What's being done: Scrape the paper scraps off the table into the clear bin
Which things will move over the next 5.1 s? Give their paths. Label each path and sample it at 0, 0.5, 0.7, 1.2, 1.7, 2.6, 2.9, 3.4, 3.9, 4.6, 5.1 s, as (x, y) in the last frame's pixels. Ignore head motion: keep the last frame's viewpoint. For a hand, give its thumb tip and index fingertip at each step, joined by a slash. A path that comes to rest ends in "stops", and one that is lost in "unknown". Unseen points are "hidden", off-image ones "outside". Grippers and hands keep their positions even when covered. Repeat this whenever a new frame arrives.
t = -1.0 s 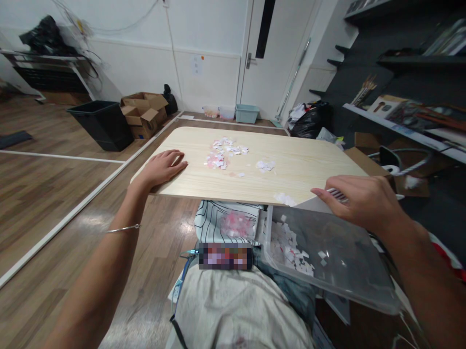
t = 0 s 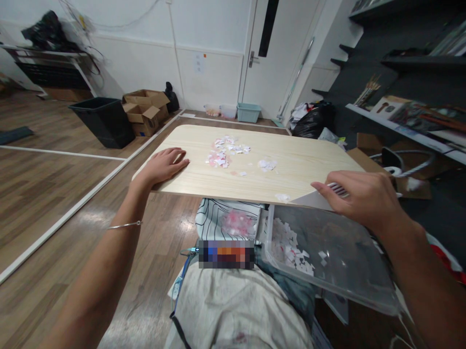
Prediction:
white slotted scraper card: (316, 200) (309, 197) (308, 195) (302, 195) (307, 173) (309, 185) (312, 185) (313, 193) (313, 199) (331, 213) (297, 213)
right hand: (309, 181)/(327, 194) (302, 177)/(320, 191) (301, 176)/(317, 188) (293, 178)/(309, 190) (292, 151)/(305, 161) (289, 159)/(299, 167) (293, 162)/(302, 169) (294, 173)/(313, 183) (294, 180)/(315, 190) (305, 165)/(314, 177) (277, 168)/(282, 179)

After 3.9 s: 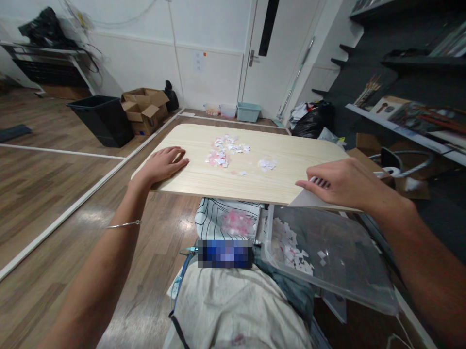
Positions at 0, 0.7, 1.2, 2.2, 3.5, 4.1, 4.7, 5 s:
white slotted scraper card: (313, 199) (331, 213) (297, 213) (263, 168) (260, 183) (311, 199) (312, 205) (312, 183)
right hand: (294, 180)/(315, 190) (305, 165)/(314, 177) (277, 168)/(282, 179) (246, 145)/(255, 144) (239, 171)/(254, 176) (298, 180)/(319, 194) (302, 189)/(324, 204) (292, 160)/(304, 171)

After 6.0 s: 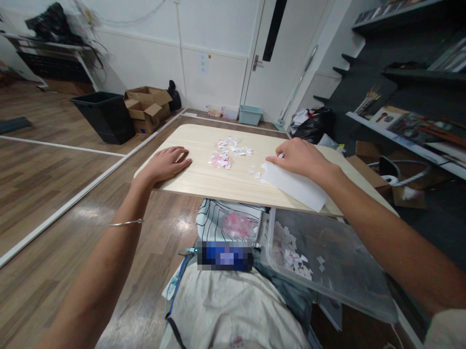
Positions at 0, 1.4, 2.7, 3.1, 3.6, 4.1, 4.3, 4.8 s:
white slotted scraper card: (295, 185) (301, 193) (294, 176) (304, 183) (314, 189) (311, 194) (304, 194) (290, 195)
patch of white paper scraps: (262, 170) (262, 170) (268, 169) (272, 184) (279, 180) stops
right hand: (268, 158)/(274, 160) (286, 177)/(301, 186) (276, 157)/(284, 165) (283, 164)/(297, 174) (290, 165)/(303, 173) (291, 168)/(305, 177) (287, 172)/(299, 180) (279, 179)/(294, 186)

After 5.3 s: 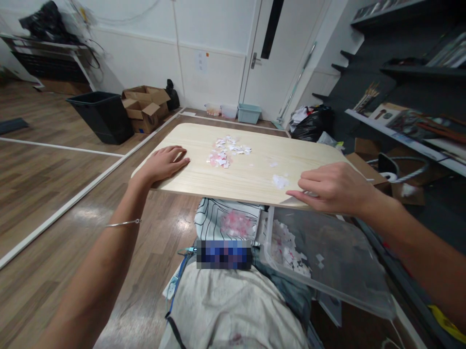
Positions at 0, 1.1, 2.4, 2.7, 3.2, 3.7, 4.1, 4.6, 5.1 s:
white slotted scraper card: (300, 202) (303, 191) (301, 196) (306, 192) (316, 197) (321, 191) (307, 194) (307, 195) (309, 204)
patch of white paper scraps: (280, 181) (280, 181) (280, 181) (280, 181) (281, 192) (283, 185) (283, 185) (281, 187) (280, 183)
right hand: (289, 188)/(307, 195) (292, 179)/(307, 189) (293, 178)/(309, 189) (296, 175)/(311, 185) (294, 176)/(314, 186) (299, 163)/(309, 172) (293, 176)/(309, 186) (294, 181)/(314, 192) (302, 191)/(329, 202)

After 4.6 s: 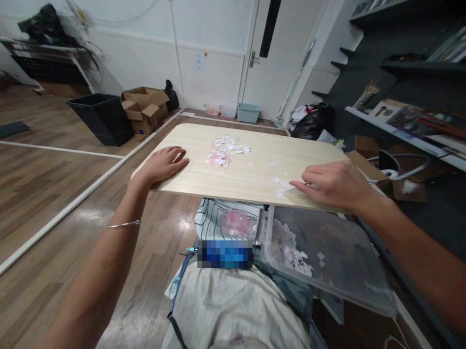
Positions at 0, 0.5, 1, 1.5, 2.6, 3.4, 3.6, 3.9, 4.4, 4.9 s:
white slotted scraper card: (306, 194) (308, 202) (308, 201) (307, 185) hidden (335, 212) (331, 208) (321, 195) (305, 193) (326, 187)
patch of white paper scraps: (280, 186) (279, 181) (279, 181) (279, 181) hidden (278, 185) (278, 185) (278, 185) (277, 200) hidden
right hand: (293, 180)/(313, 191) (301, 189)/(328, 201) (302, 185)/(329, 195) (297, 168)/(314, 180) unknown

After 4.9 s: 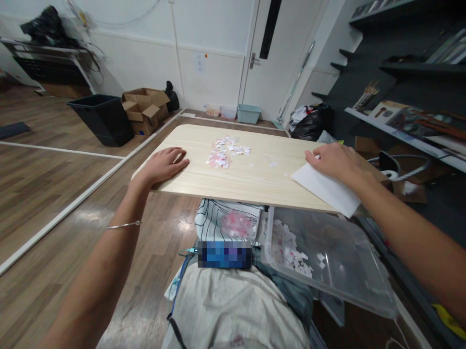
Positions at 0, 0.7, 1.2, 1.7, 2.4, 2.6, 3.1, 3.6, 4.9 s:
white slotted scraper card: (326, 188) (312, 198) (329, 199) (321, 195) (312, 194) (312, 194) (308, 194) (318, 197) (313, 194)
right hand: (304, 153)/(310, 163) (282, 173)/(295, 182) (305, 169)/(312, 182) (308, 167)/(306, 175) (302, 163)/(306, 175) (300, 163)/(306, 175) (299, 160)/(311, 174) (298, 168)/(313, 170) (310, 205)/(320, 185)

